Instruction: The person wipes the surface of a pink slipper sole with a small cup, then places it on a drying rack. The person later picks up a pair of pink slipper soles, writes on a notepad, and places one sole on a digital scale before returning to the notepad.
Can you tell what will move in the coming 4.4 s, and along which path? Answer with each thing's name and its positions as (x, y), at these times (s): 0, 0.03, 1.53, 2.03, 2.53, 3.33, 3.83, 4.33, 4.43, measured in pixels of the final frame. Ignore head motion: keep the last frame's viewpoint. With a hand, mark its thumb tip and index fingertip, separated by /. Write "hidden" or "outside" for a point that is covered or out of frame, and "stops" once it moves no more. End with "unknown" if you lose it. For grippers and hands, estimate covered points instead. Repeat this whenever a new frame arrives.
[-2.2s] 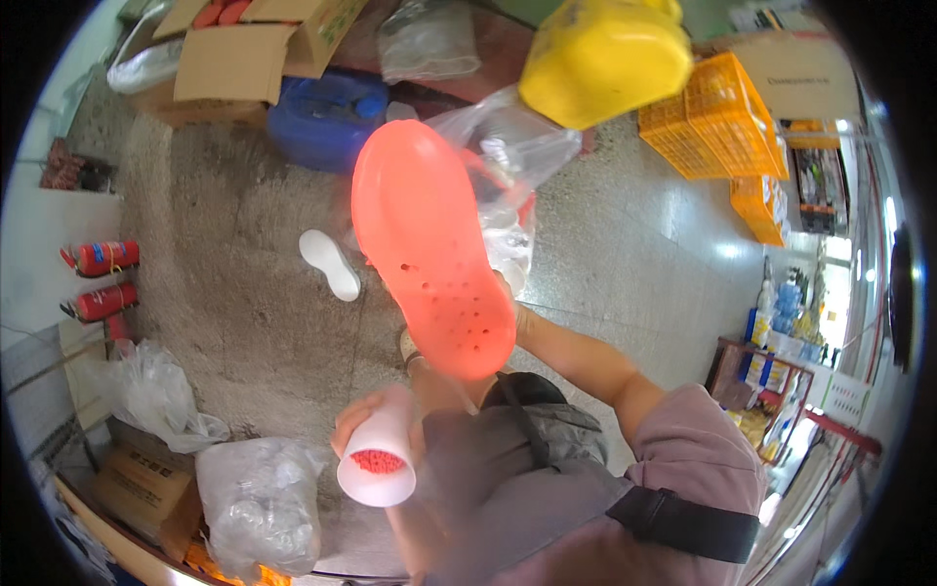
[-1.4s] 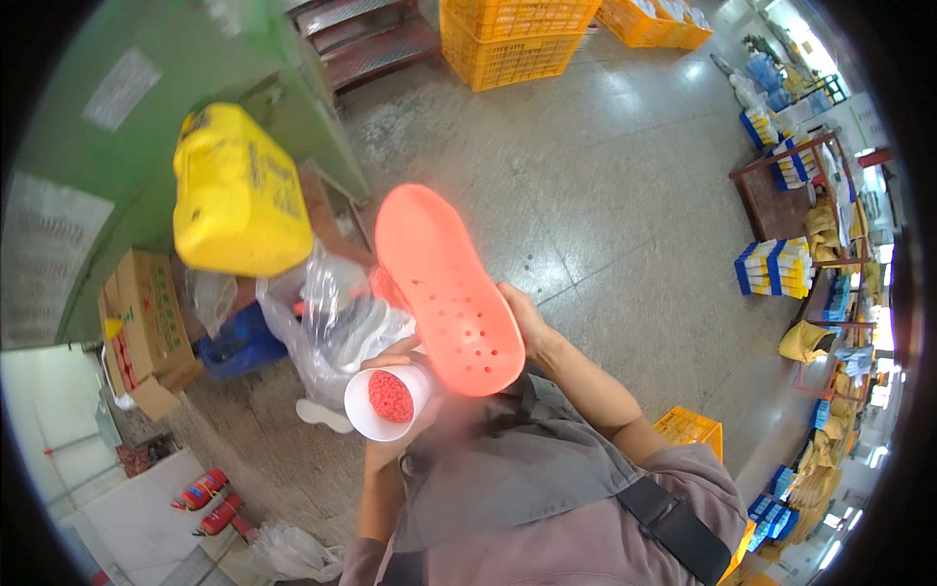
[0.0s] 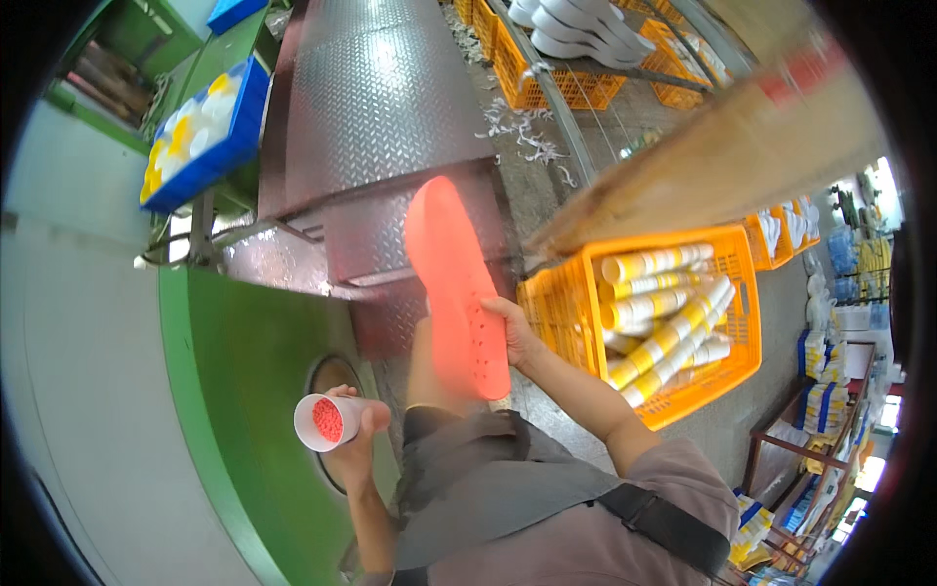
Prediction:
pink slipper sole: (458, 289) (451, 268) hidden outside outside outside outside outside outside
white plastic cup of pink pellets: (328, 420) (315, 396) outside outside hidden outside outside stops
translucent plastic cup of pink pellets: (369, 416) (357, 392) outside outside outside outside outside stops
left hand: (379, 430)/(346, 407) (361, 395)/(329, 372) outside outside outside outside outside outside outside
right hand: (492, 319)/(460, 314) (481, 290)/(449, 285) unknown

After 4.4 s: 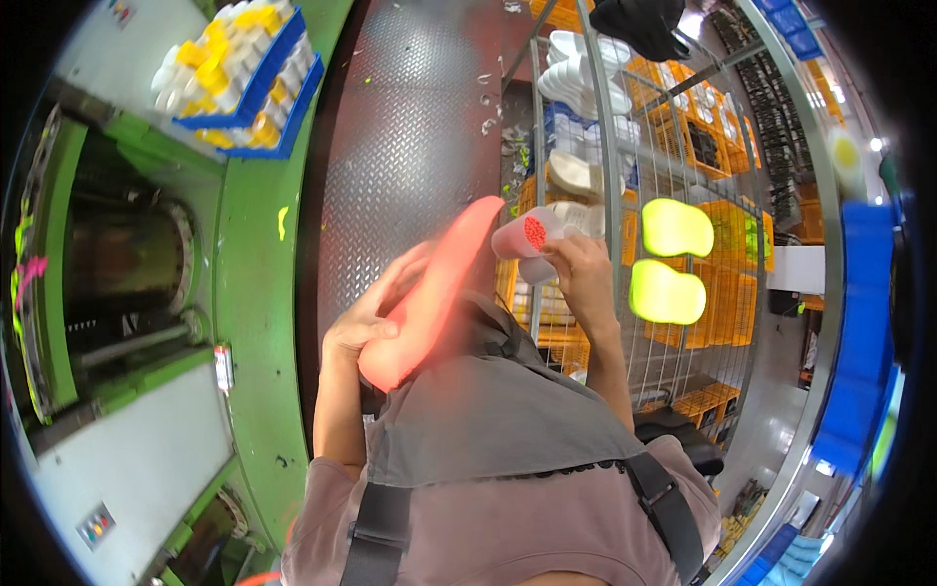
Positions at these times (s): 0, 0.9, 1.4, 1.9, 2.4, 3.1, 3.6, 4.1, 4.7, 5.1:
pink slipper sole: (432, 296) outside outside outside outside outside outside outside outside outside
white plastic cup of pink pellets: (549, 256) outside outside outside outside outside outside outside outside outside
translucent plastic cup of pink pellets: (526, 234) outside outside outside outside outside outside outside outside outside
left hand: (399, 331)/(424, 247) outside outside outside outside outside outside outside outside outside
right hand: (549, 255)/(549, 248) outside outside outside outside outside outside outside outside outside

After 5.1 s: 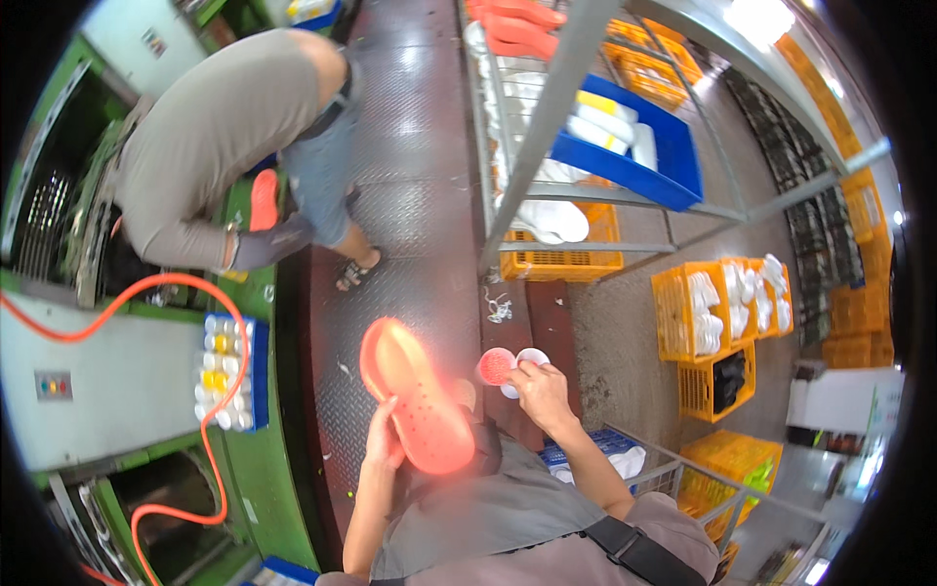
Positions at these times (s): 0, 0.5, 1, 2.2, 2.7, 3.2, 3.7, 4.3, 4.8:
pink slipper sole: (416, 396) (401, 410) (365, 441) (305, 486) (307, 487) (373, 377) (405, 211) (387, 75) (345, 40)
white plastic cup of pink pellets: (526, 368) (519, 381) (417, 418) (370, 444) (360, 431) (467, 317) hidden hidden (373, 48)
translucent plastic cup of pink pellets: (496, 366) (488, 380) (390, 421) (342, 442) (331, 429) (430, 307) (460, 176) (386, 79) (361, 43)
left hand: (394, 398)/(408, 387) (380, 414)/(390, 403) (337, 441)/(357, 429) (292, 495)/(297, 477) (300, 503)/(292, 472) (359, 386)/(360, 370) (396, 222)/(393, 218) (384, 78)/(375, 87) (344, 39)/(340, 46)
right hand: (514, 382)/(511, 378) (506, 397)/(507, 394) (414, 434)/(412, 430) (366, 448)/(366, 444) (355, 438)/(355, 432) (449, 327)/(450, 323) (445, 184)/(446, 185) (397, 85)/(399, 85) (368, 45)/(368, 44)

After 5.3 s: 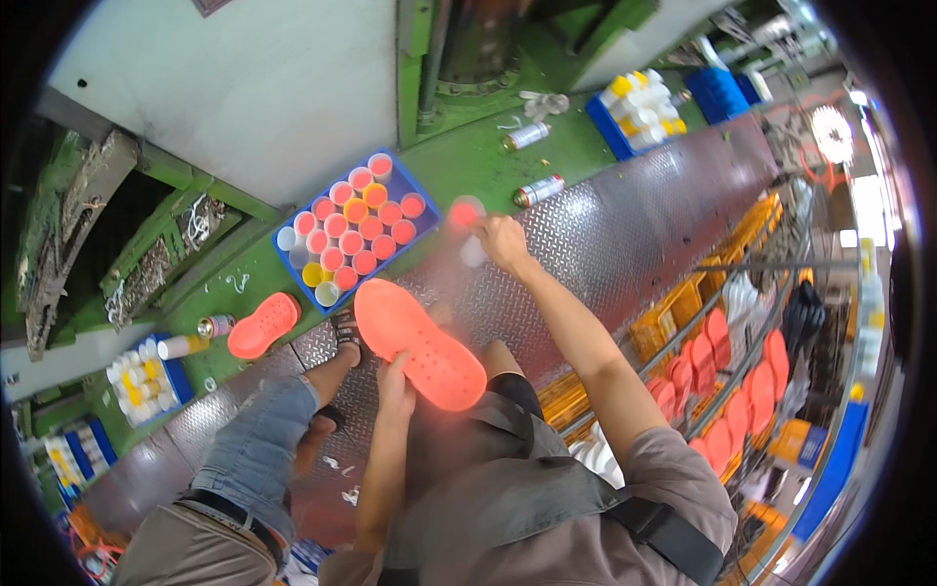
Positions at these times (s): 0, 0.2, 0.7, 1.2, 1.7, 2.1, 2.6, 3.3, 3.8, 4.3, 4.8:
pink slipper sole: (419, 344) (422, 315) (420, 227) (414, 217) (433, 247) (414, 246) (418, 271) (413, 272) (423, 268) (441, 238) (427, 247)
white plastic cup of pink pellets: (476, 249) (441, 200) (426, 180) (420, 165) (423, 209) (421, 218) (411, 203) stops
translucent plastic cup of pink pellets: (464, 215) (424, 176) (396, 177) stops
left hand: (405, 350)/(406, 339) (410, 322)/(414, 312) (414, 232)/(411, 228) (408, 224)/(406, 219) (438, 261)/(421, 258) (460, 235)/(413, 246) (400, 283)/(398, 275) (407, 273)/(390, 288) (408, 299)/(409, 275) (438, 262)/(433, 245) (412, 285)/(416, 255)
right hand: (472, 231)/(471, 229) (436, 187)/(433, 184) (416, 175)/(413, 180) (420, 175)/(400, 174) (426, 207)/(414, 191) (425, 230)/(420, 222) (412, 206)/(411, 206) (409, 208)/(408, 209) (409, 202)/(404, 204) (422, 222)/(412, 223) (385, 163)/(383, 163)

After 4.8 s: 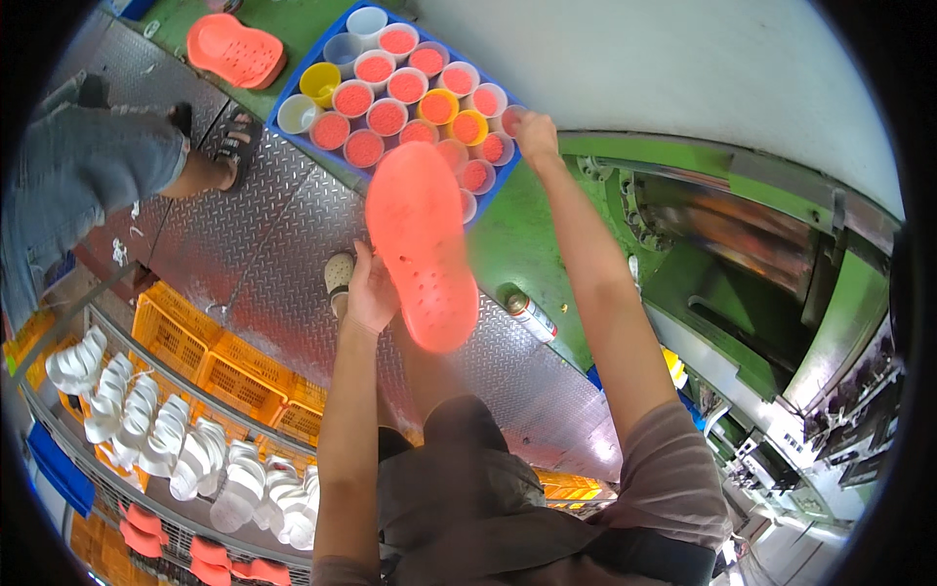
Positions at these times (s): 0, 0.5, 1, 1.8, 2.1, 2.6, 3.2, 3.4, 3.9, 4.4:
pink slipper sole: (422, 245) (416, 240) (452, 237) (398, 315) (379, 306) (406, 274) (407, 267) (401, 274) (389, 283) (406, 286)
left hand: (357, 247)/(404, 231) (358, 237)/(393, 220) (395, 222)/(431, 210) (350, 293)/(382, 280) (326, 291)/(357, 281) (353, 258)/(384, 248) (355, 252)/(385, 242) (349, 259)/(382, 248) (336, 269)/(369, 258) (351, 272)/(385, 262)
right hand: (515, 123)/(513, 120) (509, 118)/(507, 116) (497, 168)/(489, 157) (483, 189)/(482, 191) (468, 174)/(464, 179) (467, 195)/(465, 192) (508, 120)/(503, 121) (508, 119)/(504, 121) (478, 187)/(479, 179) (466, 252)/(459, 223)

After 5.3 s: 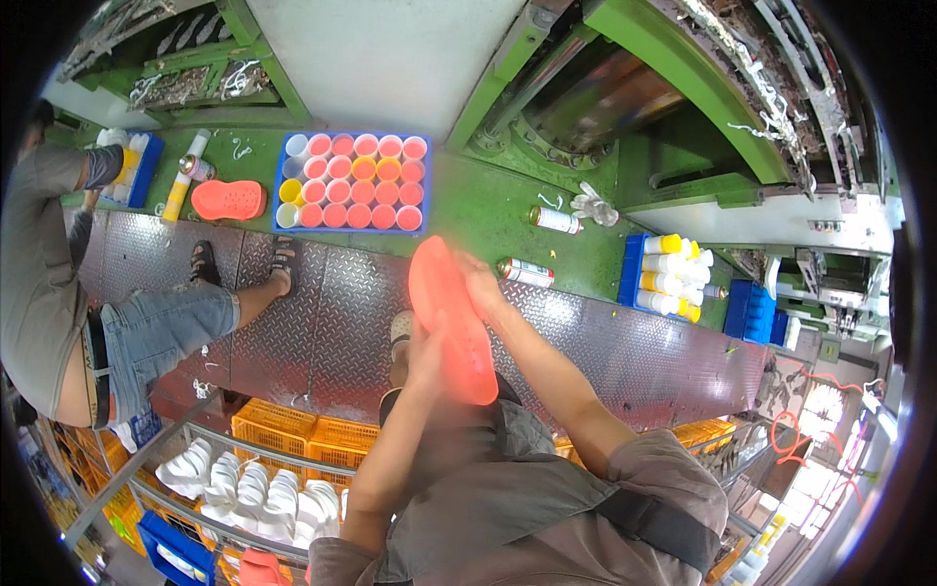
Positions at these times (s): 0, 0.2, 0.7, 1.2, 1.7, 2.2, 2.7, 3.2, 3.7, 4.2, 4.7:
pink slipper sole: (451, 319) (455, 310) (441, 349) (434, 383) (437, 387) (439, 391) (455, 399) (514, 501) (609, 537) (680, 497) (732, 463)
left hand: (438, 311)/(434, 299) (422, 307)/(438, 295) (405, 375)/(420, 348) (408, 423)/(412, 392) (412, 428)/(413, 397) (420, 434)/(419, 402) (438, 429)/(436, 400) (507, 515)/(488, 499) (623, 539)/(598, 545) (700, 490)/(682, 499) (744, 450)/(734, 460)
right hand: (458, 249)/(442, 252) (467, 238)/(448, 242) (441, 177)/(435, 183) (414, 155)/(413, 167) (414, 161)/(418, 174) (407, 208)/(407, 216) (403, 300)/(404, 309) (498, 523)/(494, 524) (696, 568)/(692, 569) (770, 524)/(767, 523) (766, 490)/(767, 494)

